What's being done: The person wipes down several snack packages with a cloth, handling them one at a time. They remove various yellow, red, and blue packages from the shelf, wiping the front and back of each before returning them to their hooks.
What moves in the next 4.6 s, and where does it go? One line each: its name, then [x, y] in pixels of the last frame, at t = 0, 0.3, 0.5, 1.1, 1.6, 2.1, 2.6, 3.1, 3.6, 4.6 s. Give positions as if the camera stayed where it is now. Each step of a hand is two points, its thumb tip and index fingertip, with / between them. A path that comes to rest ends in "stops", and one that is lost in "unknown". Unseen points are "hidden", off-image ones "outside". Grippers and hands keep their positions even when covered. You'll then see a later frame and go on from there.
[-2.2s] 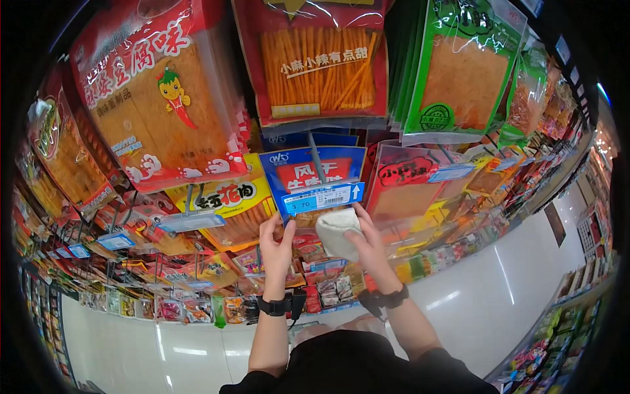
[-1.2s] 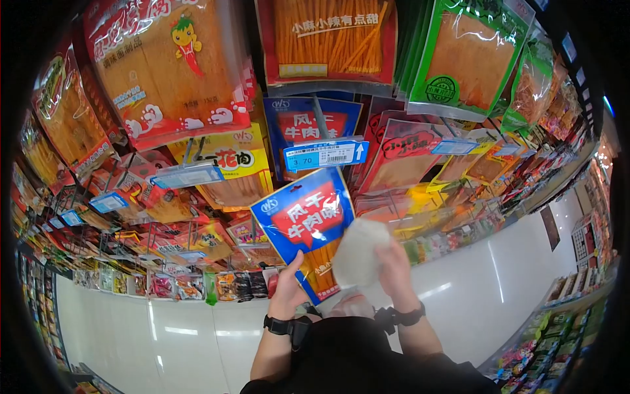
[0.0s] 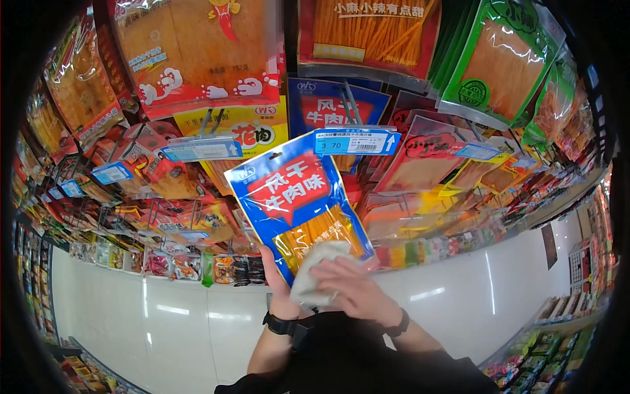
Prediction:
white cloth: [319, 272] [314, 250] [329, 239] [336, 238] [328, 232] [311, 235] [317, 253] [389, 248] [381, 249] [363, 251]
blue snack package: [300, 212] [300, 214] [305, 216] [324, 223] [319, 235] [329, 240] [313, 245] [356, 234] [369, 231] [313, 221]
left hand: [257, 246]/[300, 223] [260, 248]/[300, 227] [266, 247]/[305, 223] [292, 240]/[327, 229] [341, 289]/[342, 262] [340, 294]/[344, 269] [313, 289]/[316, 255] [327, 260]/[326, 230] [343, 266]/[338, 241] [294, 242]/[315, 229]
right hand: [334, 297]/[320, 290] [327, 278]/[316, 266] [341, 266]/[334, 250] [351, 265]/[342, 247] [343, 256]/[332, 242] [331, 254]/[319, 240] [337, 272]/[320, 254] [380, 262]/[374, 245] [399, 262]/[382, 245] [378, 278]/[371, 263]

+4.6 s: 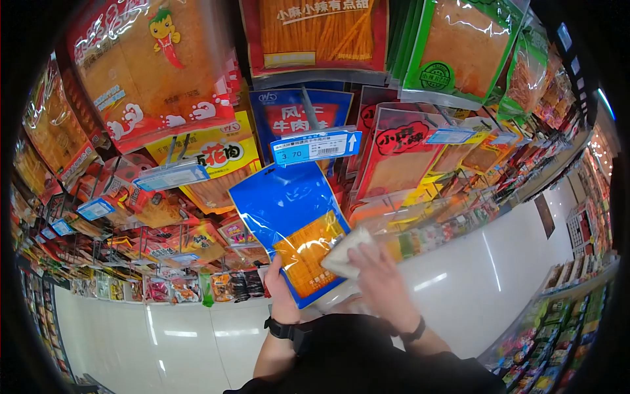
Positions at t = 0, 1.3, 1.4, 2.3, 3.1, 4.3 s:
white cloth: [346, 253] [334, 247] [309, 278] [320, 248] [309, 227] hidden
blue snack package: [293, 230] [293, 228] [301, 223] [318, 232] [322, 235] [338, 239]
left hand: [277, 253]/[297, 237] [266, 255]/[302, 233] [272, 253]/[311, 239] [340, 294]/[338, 266] [339, 291]/[333, 264] [319, 262]/[282, 231]
right hand: [366, 278]/[356, 264] [342, 274]/[334, 255] [325, 301]/[307, 292] [342, 266]/[327, 254] [325, 254]/[311, 241] [374, 256]/[367, 242]

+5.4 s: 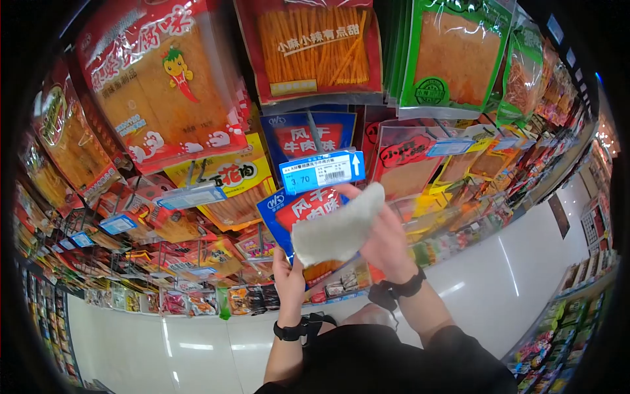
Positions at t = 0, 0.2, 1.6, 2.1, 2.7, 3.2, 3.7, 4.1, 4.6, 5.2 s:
white cloth: [337, 227] [328, 225] [313, 222] [313, 231] [317, 214] [318, 251] [276, 236] [260, 217] [256, 233] [264, 302]
blue snack package: [305, 227] [305, 222] [319, 201] [321, 203] [306, 189] [316, 178] stops
yellow snack package: [224, 183] [224, 183] [224, 183] [224, 183] [224, 183] [224, 183] [224, 183] [224, 183] [220, 205] [222, 250]
blue 3.70 price tag: [322, 171] [321, 171] [325, 146] [328, 150] [314, 156] [321, 168] stops
left hand: [300, 251]/[293, 240] [294, 248]/[287, 237] [301, 239]/[292, 224] [307, 237]/[293, 222] [305, 246]/[285, 238] [307, 280]/[287, 277] [247, 260]/[236, 252] [219, 238]/[204, 222] [209, 242]/[201, 228] [206, 299]/[206, 279]
right hand: [371, 214]/[347, 189] [352, 225]/[332, 203] [339, 220]/[323, 208] [337, 233]/[324, 216] [352, 216]/[343, 206] [343, 247]/[337, 238] [290, 235]/[284, 223] [268, 218]/[267, 206] [264, 227]/[264, 217] [275, 294]/[269, 283]

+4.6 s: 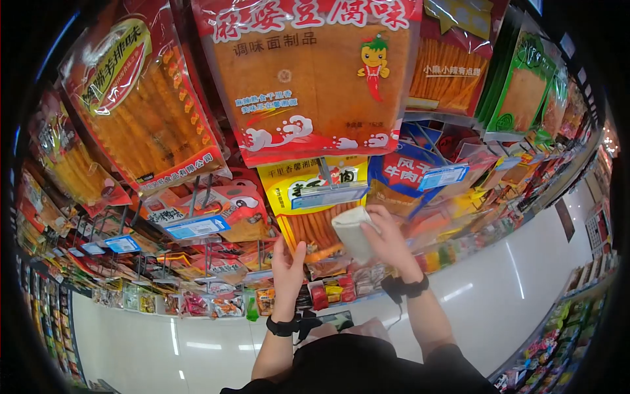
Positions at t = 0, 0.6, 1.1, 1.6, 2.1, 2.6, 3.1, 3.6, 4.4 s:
white cloth: [354, 232] [385, 297] [426, 280] [359, 318] [343, 323] [340, 330] [342, 314] [348, 292] [341, 275]
yellow snack package: [317, 205] [328, 251] [319, 288] [307, 284] [307, 284] [313, 281] [322, 283] [336, 286] [351, 287]
left hand: [299, 244]/[284, 229] [305, 304]/[299, 283] [301, 317]/[309, 297] [289, 316]/[300, 296] [287, 317]/[304, 297] [293, 312]/[311, 292] [299, 312]/[324, 294] [342, 317]/[337, 299] [352, 318]/[349, 301]
right hand: [365, 227]/[361, 217] [397, 287]/[389, 278] [428, 292]/[426, 278] [374, 330]/[362, 326] [358, 342]/[340, 340] [356, 344]/[340, 344] [353, 333]/[341, 326] [365, 305]/[352, 298] [357, 288]/[347, 275]

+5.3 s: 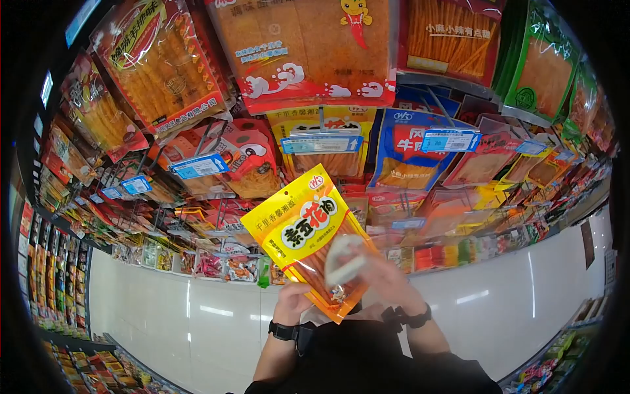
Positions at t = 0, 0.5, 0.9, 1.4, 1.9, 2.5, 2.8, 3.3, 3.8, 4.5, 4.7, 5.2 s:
white cloth: [345, 259] [358, 257] [368, 255] [381, 253] [372, 248] [354, 251] [345, 259] [353, 240] [357, 222] [345, 235] [357, 245] [387, 239]
yellow snack package: [312, 239] [347, 232] [354, 237] [328, 229] [321, 229] [322, 232] [319, 238] [326, 246] [331, 257] [325, 262] [310, 253] [353, 255]
left hand: [301, 280]/[314, 259] [334, 261]/[321, 242] [327, 270]/[340, 259] [319, 263]/[328, 247] [300, 253]/[327, 242] [297, 260]/[330, 246] [278, 268]/[325, 250] [339, 297]/[336, 269] [335, 305]/[338, 282] [328, 306]/[332, 282] [325, 296]/[328, 268] [345, 273]/[330, 255]
right hand: [358, 274]/[346, 258] [374, 272]/[364, 250] [397, 269]/[393, 243] [390, 275]/[386, 258] [374, 272]/[369, 258] [365, 274]/[358, 260] [354, 280]/[344, 269] [358, 267]/[349, 255] [361, 245]/[353, 233] [359, 254]/[356, 243] [367, 258]/[361, 249] [382, 266]/[372, 251]

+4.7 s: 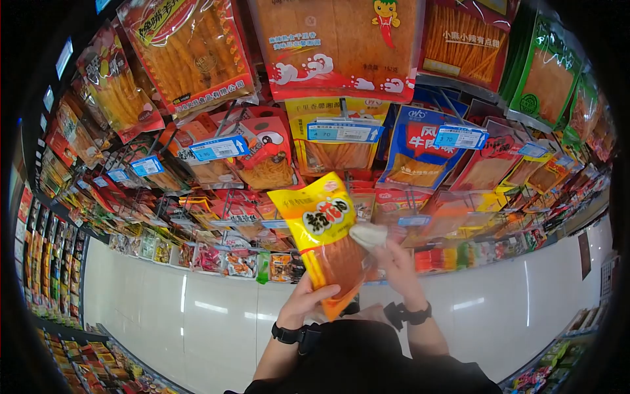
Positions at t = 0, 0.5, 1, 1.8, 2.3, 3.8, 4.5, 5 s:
white cloth: [368, 235] [397, 231] [426, 225] [344, 193] [344, 179] [319, 203] [276, 189] [272, 192]
yellow snack package: [325, 239] [365, 244] [350, 235] [333, 192] [343, 187] [333, 147] stops
blue 4.70 price tag: [345, 132] [345, 132] [345, 132] [345, 136] [348, 106] [345, 134] stops
left hand: [335, 285]/[338, 258] [354, 264]/[339, 246] [336, 259]/[331, 253] [332, 226]/[323, 213] [337, 222]/[326, 208] [302, 208]/[291, 199] [243, 192]/[232, 175] [243, 191]/[242, 178]
right hand: [377, 248]/[371, 240] [392, 257]/[382, 243] [442, 224]/[437, 204] [360, 194]/[347, 173] [363, 178]/[349, 162] [333, 205]/[321, 187] [282, 190]/[281, 180] [276, 192]/[278, 183]

